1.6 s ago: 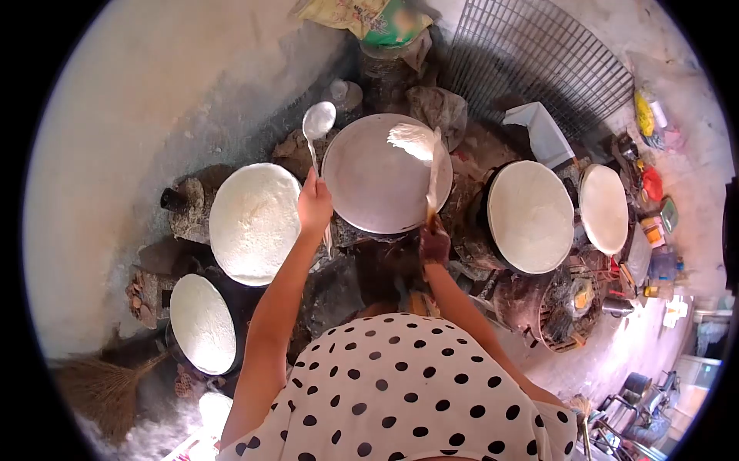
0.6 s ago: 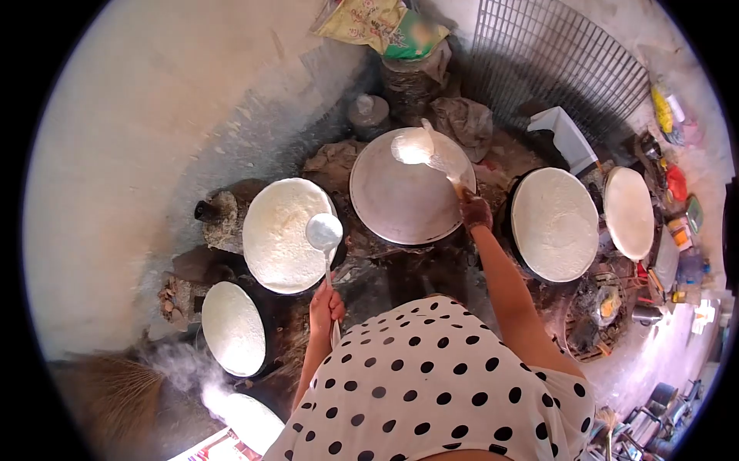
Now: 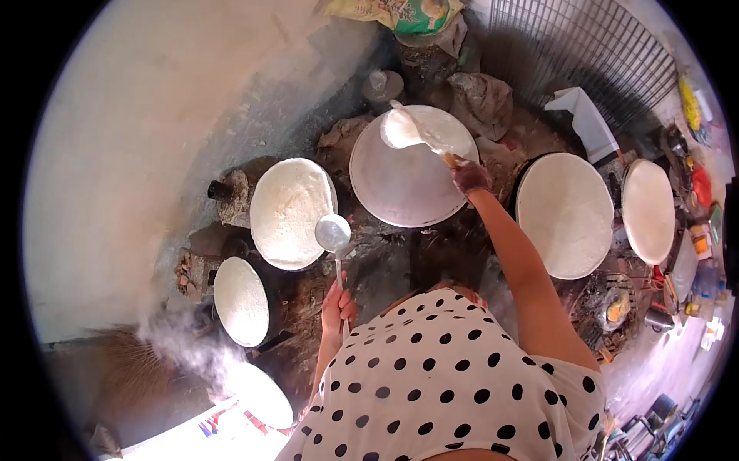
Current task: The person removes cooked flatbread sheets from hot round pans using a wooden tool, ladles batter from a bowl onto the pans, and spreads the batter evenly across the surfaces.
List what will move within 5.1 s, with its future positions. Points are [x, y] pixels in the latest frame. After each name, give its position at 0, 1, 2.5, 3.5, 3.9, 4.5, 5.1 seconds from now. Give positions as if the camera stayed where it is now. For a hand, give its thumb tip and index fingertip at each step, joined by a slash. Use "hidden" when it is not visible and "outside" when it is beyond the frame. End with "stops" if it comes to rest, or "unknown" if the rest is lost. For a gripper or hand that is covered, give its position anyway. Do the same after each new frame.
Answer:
metal ladle: [337, 263] [347, 265] [355, 298] [317, 344] [328, 332] [352, 302] [350, 293]
long wooden spatula: [431, 143] [413, 160] [424, 190] [384, 231] [434, 224] [436, 220] [471, 178]
left hand: [338, 286]/[345, 275] [348, 290]/[355, 278] [357, 318]/[362, 307] [319, 363]/[324, 352] [329, 352]/[335, 341] [351, 325]/[358, 312] [351, 319]/[358, 306]
right hand: [450, 165]/[451, 157] [447, 174]/[443, 163] [474, 189]/[461, 178] [393, 254]/[394, 262] [435, 243]/[437, 253] [466, 243]/[469, 242] [463, 209]/[465, 195]

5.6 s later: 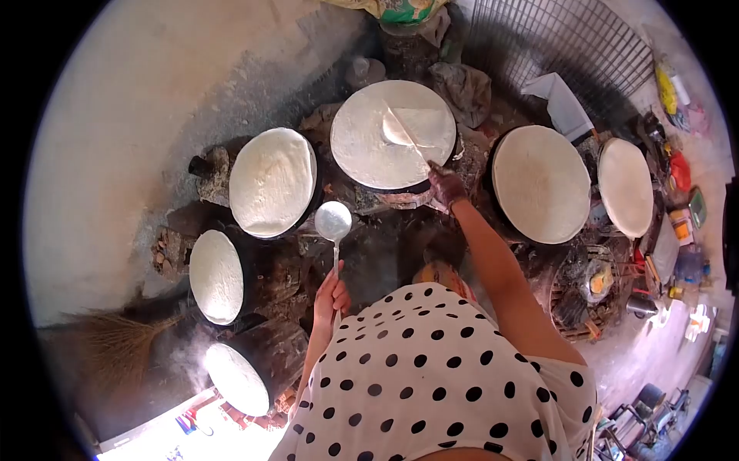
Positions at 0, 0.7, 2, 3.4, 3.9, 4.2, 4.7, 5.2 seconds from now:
metal ladle: [336, 248] [347, 192] [318, 316] [352, 350] [354, 348] [355, 345] [356, 342] [306, 361]
long wooden spatula: [418, 150] [423, 160] [396, 278] [400, 224] [397, 227] [394, 230] [397, 227] [366, 279]
left hand: [331, 274]/[341, 262] [348, 201]/[354, 201] [332, 338]/[328, 324] [356, 359]/[359, 353] [358, 358]/[361, 351] [359, 356]/[362, 349] [360, 353]/[363, 346] [319, 377]/[317, 366]
right hand: [434, 169]/[433, 162] [452, 192]/[446, 179] [435, 270]/[435, 255] [403, 209]/[406, 205] [410, 211]/[403, 207] [400, 214]/[401, 209] [399, 213]/[403, 208] [391, 273]/[400, 263]

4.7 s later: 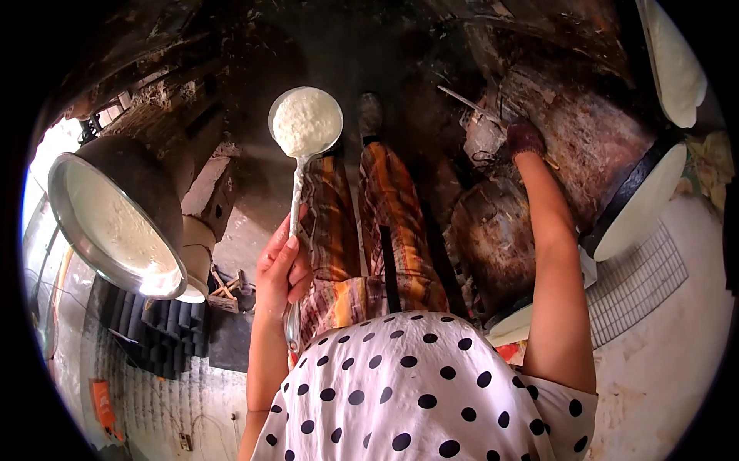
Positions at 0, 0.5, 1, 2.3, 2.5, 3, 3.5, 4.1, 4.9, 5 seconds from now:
metal ladle: [297, 191] [220, 338] hidden [545, 353] [543, 356] [419, 429] [151, 286] [141, 250] [98, 405] [94, 410]
long wooden spatula: [483, 111] [444, 135] hidden [478, 346] [479, 344] [569, 301] [151, 306] [164, 272] [110, 387] [129, 399]
round flatbread sheet: [674, 62] [674, 62] hidden [511, 329] [511, 329] [514, 334] stops
left hand: [293, 238]/[299, 208] [259, 406]/[249, 351] unknown
right hand: [513, 126]/[515, 127] [477, 201]/[484, 196] unknown

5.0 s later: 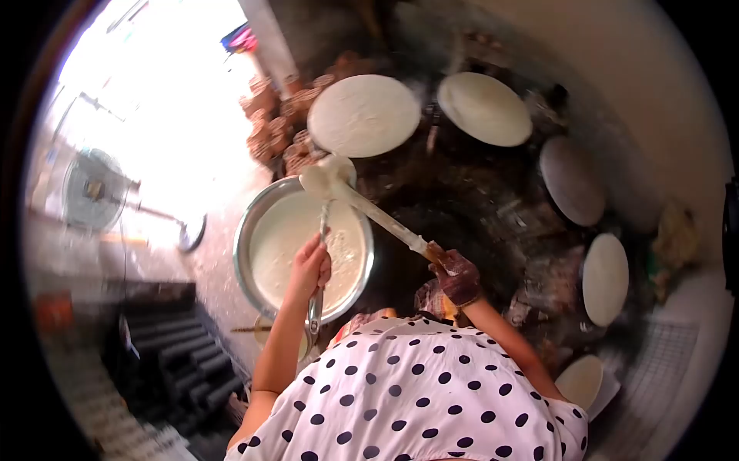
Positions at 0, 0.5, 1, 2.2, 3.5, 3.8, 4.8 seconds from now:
metal ladle: [324, 217] [542, 180] [599, 192] [538, 135] [542, 161] [538, 166] [524, 181]
long wooden spatula: [398, 229] [551, 235] [606, 228] [585, 194] [596, 186] [583, 184] [574, 180]
left hand: [323, 241]/[332, 230] [539, 180]/[544, 184] [598, 194]/[598, 197] [529, 138]/[534, 141] [536, 169]/[540, 169] unknown
right hand: [435, 265]/[431, 244] [551, 281]/[561, 271] [602, 263]/[607, 254] [582, 206]/[580, 204] [595, 204]/[595, 202] [586, 207]/[588, 204] [585, 206]/[585, 196]

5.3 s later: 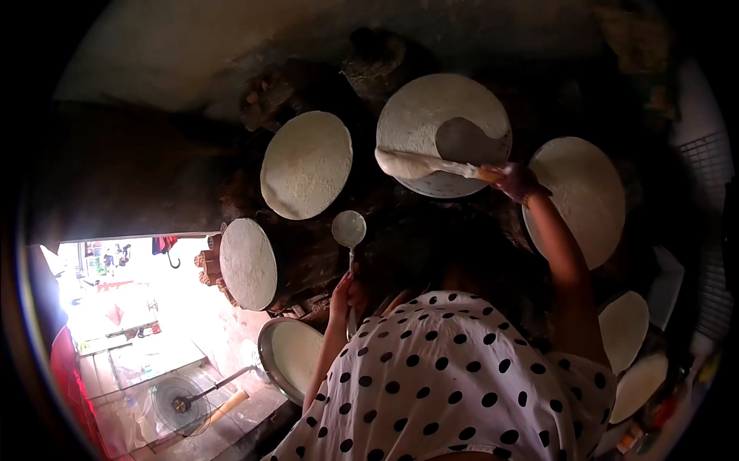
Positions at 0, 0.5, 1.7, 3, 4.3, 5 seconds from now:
metal ladle: [351, 258] [323, 280] [322, 278] [355, 254] [409, 177] [310, 281]
long wooden spatula: [448, 167] [418, 180] [470, 192] [504, 163] [440, 173] [501, 190]
left hand: [350, 274]/[357, 263] [321, 298]/[329, 288] [320, 296]/[329, 285] [350, 274]/[359, 263] [406, 187]/[412, 188] [304, 302]/[315, 288]
right hand: [495, 180]/[487, 164] [417, 209]/[421, 218] [468, 220]/[466, 230] [494, 191]/[499, 185] [457, 212]/[456, 215] [495, 210]/[504, 214]

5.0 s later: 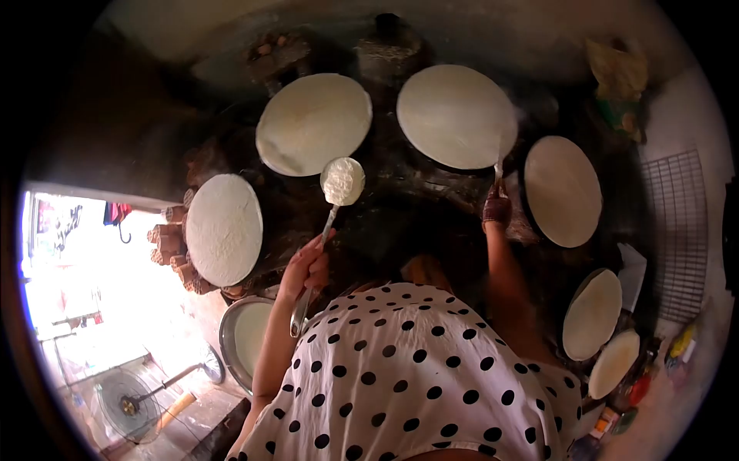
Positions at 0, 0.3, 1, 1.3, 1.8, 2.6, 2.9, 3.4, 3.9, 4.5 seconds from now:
metal ladle: [329, 221] [301, 272] [262, 257] [323, 214] [522, 283] [583, 308] [581, 311] [559, 308] [589, 300] [573, 306]
long wooden spatula: [499, 167] [418, 133] [258, 103] [592, 91] [630, 407] [585, 417] [623, 332] [619, 319] [612, 354] [574, 338]
round flatbread sheet: [313, 123] [313, 123] [327, 114] [507, 65] [657, 352] [612, 364] stops
left hand: [320, 246]/[333, 232] [294, 285]/[304, 272] [265, 280]/[268, 263] [324, 259]/[328, 235] [504, 292]/[516, 290] [578, 314]/[577, 310] [572, 326]/[572, 315] [552, 318]/[555, 311] [580, 315]/[581, 305] [567, 315]/[567, 309]
right hand: [495, 182]/[497, 190] [438, 172]/[447, 164] [294, 122]/[308, 124] [568, 91]/[568, 104] [643, 405]/[638, 403] [587, 391]/[582, 389] [601, 349]/[599, 349] [609, 332]/[608, 334] [593, 357]/[594, 358] [558, 357]/[551, 355]

